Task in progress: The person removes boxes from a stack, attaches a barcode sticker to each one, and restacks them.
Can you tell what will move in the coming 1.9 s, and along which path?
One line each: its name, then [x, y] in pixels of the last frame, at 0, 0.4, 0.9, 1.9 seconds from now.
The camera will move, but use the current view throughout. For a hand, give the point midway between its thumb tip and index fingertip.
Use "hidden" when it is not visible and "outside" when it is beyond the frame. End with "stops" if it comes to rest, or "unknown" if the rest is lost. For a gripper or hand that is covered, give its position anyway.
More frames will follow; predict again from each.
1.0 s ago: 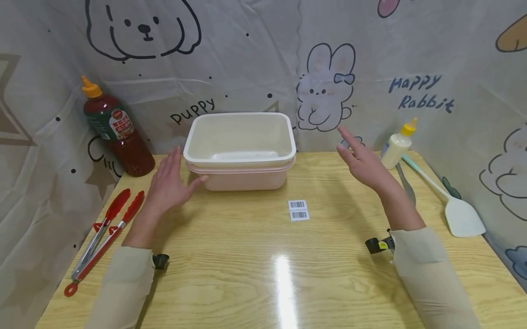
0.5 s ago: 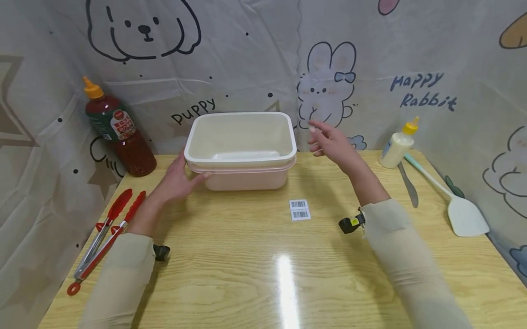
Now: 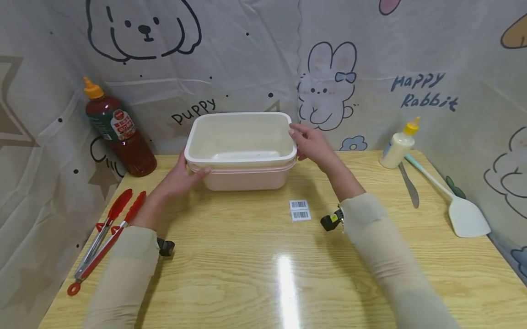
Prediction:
white plastic box: [241, 142] [241, 141] [241, 140] [237, 128]
right hand: [290, 127] [286, 128] [288, 128] [289, 107]

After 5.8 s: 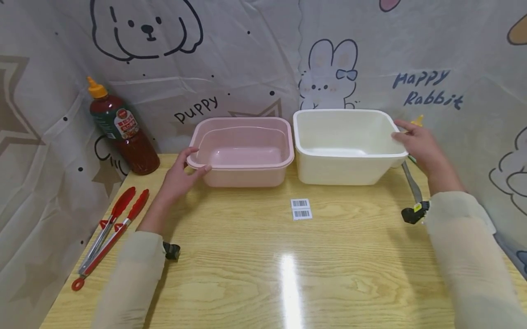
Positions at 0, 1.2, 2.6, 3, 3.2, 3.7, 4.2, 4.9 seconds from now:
left hand: [205, 156] [198, 152] [267, 185] [277, 197] [279, 200] stops
right hand: [389, 127] [391, 123] [306, 185] [300, 196] [299, 201] [300, 206] [300, 208] [298, 205]

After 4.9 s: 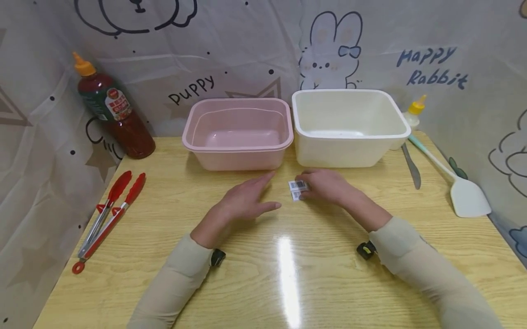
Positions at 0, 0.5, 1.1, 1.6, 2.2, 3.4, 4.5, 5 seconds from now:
white barcode sticker: [298, 185] [301, 184] [286, 180] [276, 178] [274, 177] [273, 182] stops
sticker backing sheet with barcode: [298, 190] [300, 189] [286, 186] [277, 185] [275, 184] [273, 188] [274, 191] [274, 195]
right hand: [297, 189] [297, 191] [281, 182] [275, 177] [279, 173] [274, 180] [271, 184] [272, 193]

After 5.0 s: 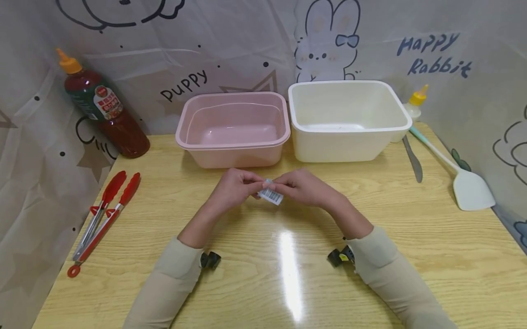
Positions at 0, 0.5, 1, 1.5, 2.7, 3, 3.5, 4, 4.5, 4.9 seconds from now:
white barcode sticker: [269, 184] [272, 180] [275, 178] [283, 173] [288, 169] [285, 170] [272, 174] [270, 169] [261, 167] [259, 174]
sticker backing sheet with barcode: [271, 193] [272, 191] [273, 193] [272, 193] [268, 205] stops
left hand: [268, 184] [266, 186] [266, 191] [264, 192] [263, 196] [263, 190] [270, 181] [267, 177] [257, 176] [252, 178]
right hand: [269, 190] [276, 187] [279, 183] [285, 176] [289, 171] [286, 172] [273, 176] [271, 174] [267, 170] [266, 171]

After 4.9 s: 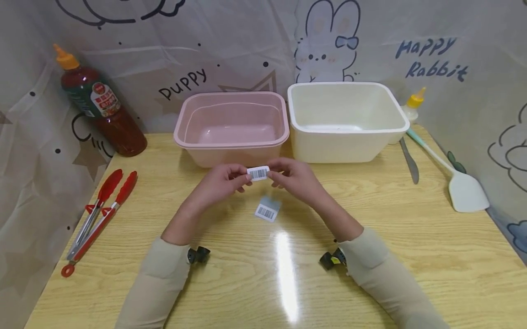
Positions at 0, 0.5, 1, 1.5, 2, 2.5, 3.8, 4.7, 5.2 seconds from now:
white barcode sticker: [259, 174] [243, 168] [236, 161] [235, 157] [236, 159] [236, 161] [237, 156] stops
left hand: [251, 178] [238, 173] [230, 164] [232, 162] stops
right hand: [265, 171] [251, 170] [246, 163] [243, 162] [244, 164] [247, 164] stops

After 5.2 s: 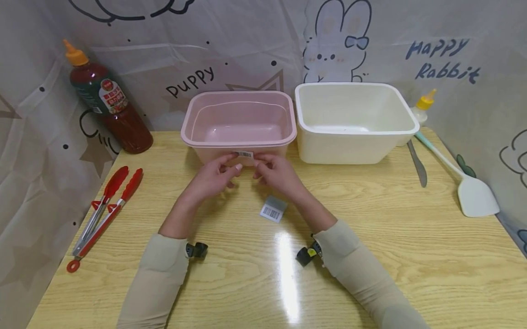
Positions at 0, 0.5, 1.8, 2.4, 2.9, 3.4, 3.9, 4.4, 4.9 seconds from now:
right hand: [254, 161] [243, 163] [253, 159] [251, 159] [249, 161] [250, 162] [254, 162] [253, 159] [250, 159]

